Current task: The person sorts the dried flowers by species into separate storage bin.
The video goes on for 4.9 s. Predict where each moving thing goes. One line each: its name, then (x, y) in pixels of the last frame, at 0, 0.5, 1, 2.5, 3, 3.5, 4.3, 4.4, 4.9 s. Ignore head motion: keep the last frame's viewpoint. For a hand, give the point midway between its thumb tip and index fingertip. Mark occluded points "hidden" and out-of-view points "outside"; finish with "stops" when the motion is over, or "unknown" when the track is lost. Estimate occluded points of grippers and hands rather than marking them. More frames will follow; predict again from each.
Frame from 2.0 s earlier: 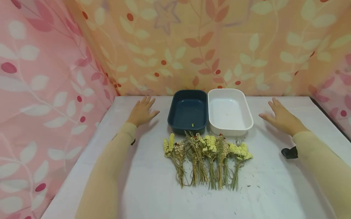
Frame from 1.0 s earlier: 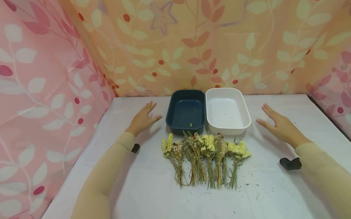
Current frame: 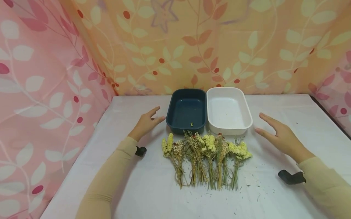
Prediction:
left hand: (162, 111) (163, 112) (164, 115) (167, 116) stops
right hand: (259, 121) (257, 127) (256, 132) (248, 157) (246, 164) (240, 167) (234, 160) (233, 160) (235, 163)

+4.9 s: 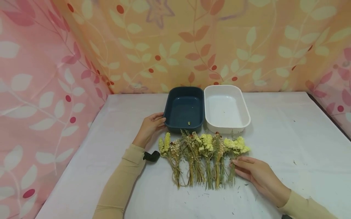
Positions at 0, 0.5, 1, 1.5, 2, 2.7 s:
yellow dried flower bunch: (234, 155) (245, 154) (245, 142) (242, 117) (234, 102) (225, 94)
right hand: (234, 162) (243, 160) (244, 148) (243, 123) (234, 105) (225, 97)

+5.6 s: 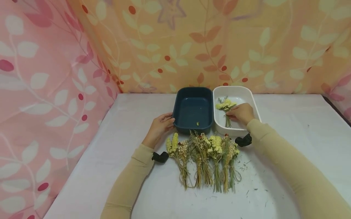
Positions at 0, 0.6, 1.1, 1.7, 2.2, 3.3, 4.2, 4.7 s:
right hand: (227, 113) (234, 111) (236, 129) (232, 150) (223, 160) (216, 165) (213, 164) (213, 163)

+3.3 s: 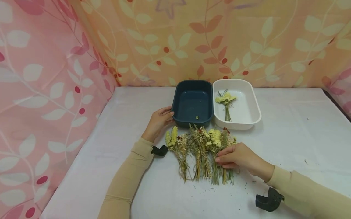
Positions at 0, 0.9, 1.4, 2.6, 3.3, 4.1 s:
yellow dried flower bunch: (215, 151) (213, 151) (214, 151) (225, 121) (230, 100) (228, 95)
right hand: (216, 160) (212, 158) (213, 158) (225, 129) (230, 105) (228, 98)

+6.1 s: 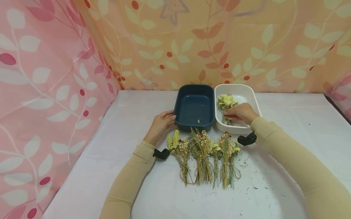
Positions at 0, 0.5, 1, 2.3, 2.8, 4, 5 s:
beige small-blossom dried flower bunch: (225, 156) (225, 156) (225, 156) (225, 156) (225, 156) (225, 155) (222, 126)
right hand: (224, 112) (229, 111) (230, 129) (232, 158) (229, 162) (223, 162) (220, 131)

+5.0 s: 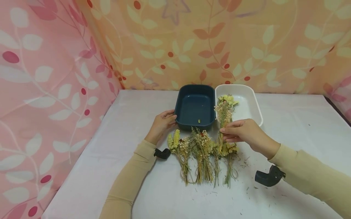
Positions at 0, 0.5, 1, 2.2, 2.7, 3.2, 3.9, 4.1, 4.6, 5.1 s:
beige small-blossom dried flower bunch: (222, 126) (208, 110) (197, 103) (190, 108) (190, 111) (191, 111) stops
right hand: (221, 131) (207, 115) (196, 105) (189, 111) (188, 114) (189, 114) (191, 110) (195, 110) (208, 125) (211, 143)

